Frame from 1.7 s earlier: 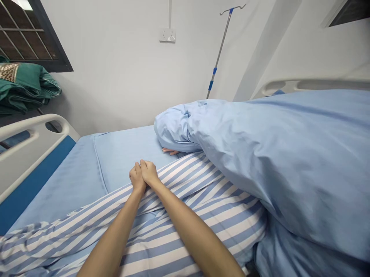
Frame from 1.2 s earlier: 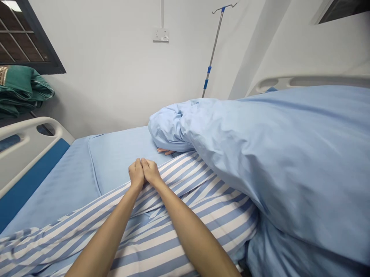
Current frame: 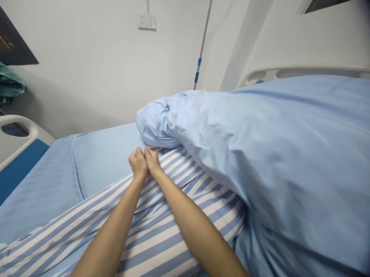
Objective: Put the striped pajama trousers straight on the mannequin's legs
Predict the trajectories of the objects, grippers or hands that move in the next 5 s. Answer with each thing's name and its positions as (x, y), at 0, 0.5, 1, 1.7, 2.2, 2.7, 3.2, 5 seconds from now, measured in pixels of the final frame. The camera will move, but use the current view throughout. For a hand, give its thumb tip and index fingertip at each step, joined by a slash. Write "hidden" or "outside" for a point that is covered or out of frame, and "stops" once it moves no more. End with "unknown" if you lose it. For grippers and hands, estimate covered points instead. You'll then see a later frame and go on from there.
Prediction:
blue and white striped pajama trousers: (150, 215) (150, 215) (154, 214) (157, 215) (159, 219) (136, 230) (106, 249) (91, 274)
left hand: (138, 150)/(141, 159) (142, 153)/(148, 161) (150, 141)/(151, 150) (155, 145)/(158, 152) (160, 147)/(164, 154) (130, 175)/(127, 188) outside outside
right hand: (145, 147)/(146, 158) (144, 150)/(146, 159) (156, 144)/(153, 153) (157, 143)/(155, 151) (164, 137)/(165, 147) (162, 142)/(162, 151) (129, 165)/(136, 175) outside

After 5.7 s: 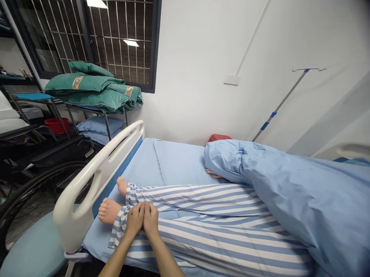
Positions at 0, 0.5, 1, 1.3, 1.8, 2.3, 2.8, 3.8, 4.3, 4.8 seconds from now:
left hand: (144, 204)/(145, 207) (140, 207)/(143, 206) (143, 199)/(143, 207) (146, 201)/(149, 206) (151, 199)/(149, 209) (153, 205)/(155, 212) (160, 199)/(157, 214) (162, 205)/(162, 216) (167, 205)/(168, 214) (169, 204)/(170, 214)
right hand: (147, 201)/(143, 211) (144, 200)/(140, 209) (148, 199)/(142, 207) (150, 196)/(144, 205) (154, 202)/(148, 212) (156, 201)/(152, 210) (164, 203)/(158, 215) (165, 206)/(159, 214) (172, 205)/(165, 213) (174, 207)/(168, 215)

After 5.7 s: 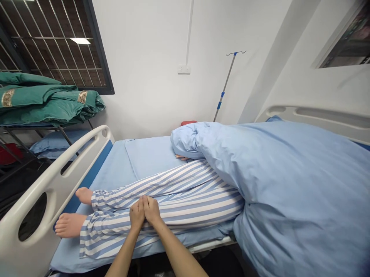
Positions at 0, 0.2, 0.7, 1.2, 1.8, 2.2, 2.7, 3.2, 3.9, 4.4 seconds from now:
blue and white striped pajama trousers: (162, 200) (163, 200) (163, 200) (164, 201) (164, 199) (165, 201) (166, 200) (165, 200) (167, 199) (170, 199)
left hand: (142, 198)/(146, 205) (146, 196)/(148, 206) (149, 196)/(151, 206) (152, 196)/(154, 207) (157, 195)/(159, 206) (159, 195)/(161, 206) (165, 192)/(167, 203) (168, 194)/(170, 203) (172, 193)/(176, 202) (182, 188)/(181, 200)
right hand: (145, 196)/(142, 205) (149, 195)/(144, 203) (153, 191)/(149, 201) (155, 196)/(151, 204) (161, 192)/(157, 201) (161, 195)/(158, 203) (169, 190)/(167, 199) (171, 193)/(168, 201) (174, 191)/(173, 199) (185, 190)/(182, 199)

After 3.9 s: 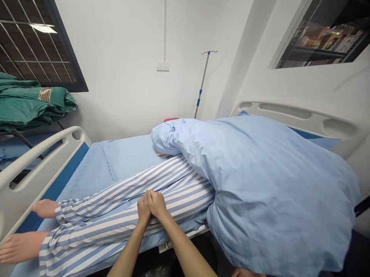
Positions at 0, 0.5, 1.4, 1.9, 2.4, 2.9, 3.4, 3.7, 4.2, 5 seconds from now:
blue and white striped pajama trousers: (142, 199) (144, 199) (147, 198) (148, 198) (151, 196) (152, 196) (152, 196) (152, 196) (155, 195) (156, 196)
left hand: (147, 192)/(152, 200) (156, 186)/(155, 198) (160, 184)/(161, 196) (165, 187)/(168, 197) (170, 181)/(172, 192) (173, 183)/(177, 192) (176, 178)/(179, 188) (179, 179)/(181, 190) (184, 174)/(186, 185) (188, 172)/(190, 183)
right hand: (148, 190)/(147, 198) (159, 188)/(156, 197) (165, 186)/(163, 196) (166, 186)/(165, 194) (176, 181)/(175, 190) (176, 181)/(174, 189) (182, 179)/(180, 187) (180, 178)/(179, 186) (189, 177)/(188, 185) (193, 176)/(190, 184)

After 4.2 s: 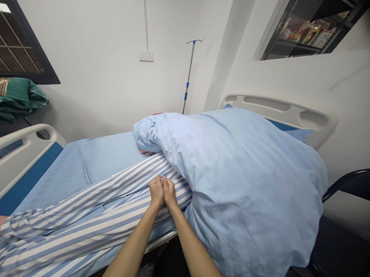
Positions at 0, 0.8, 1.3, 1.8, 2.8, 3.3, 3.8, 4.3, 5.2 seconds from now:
blue and white striped pajama trousers: (123, 202) (123, 203) (124, 202) (123, 205) (116, 210) (112, 212) (91, 221) (87, 219) (93, 214)
left hand: (158, 176)/(159, 188) (162, 173)/(164, 185) (164, 177)/(169, 187) (170, 176)/(174, 186) (61, 215)/(65, 228) (36, 234)/(44, 237) (29, 235)/(42, 235) (11, 234)/(17, 245) unknown
right hand: (164, 178)/(162, 187) (168, 176)/(165, 185) (165, 176)/(165, 184) (173, 175)/(172, 183) (176, 178)/(175, 180) (171, 178)/(172, 183) (28, 228)/(36, 238) (17, 237)/(14, 251) (29, 232)/(30, 242)

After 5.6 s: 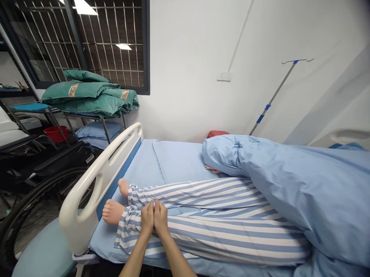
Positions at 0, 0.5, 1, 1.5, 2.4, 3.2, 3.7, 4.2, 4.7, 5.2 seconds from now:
left hand: (153, 199)/(154, 210) (156, 202)/(159, 210) (158, 200)/(158, 209) (159, 202)/(162, 209) (166, 202)/(168, 210) (172, 203)/(174, 211) (177, 201)/(177, 211) (180, 204)/(182, 213) (187, 200)/(187, 210) (186, 203)/(189, 213)
right hand: (156, 200)/(153, 210) (158, 201)/(154, 210) (161, 201)/(157, 210) (161, 200)/(157, 210) (167, 200)/(164, 210) (175, 200)/(171, 210) (180, 202)/(176, 211) (183, 200)/(180, 211) (190, 203)/(185, 211) (191, 202)/(188, 212)

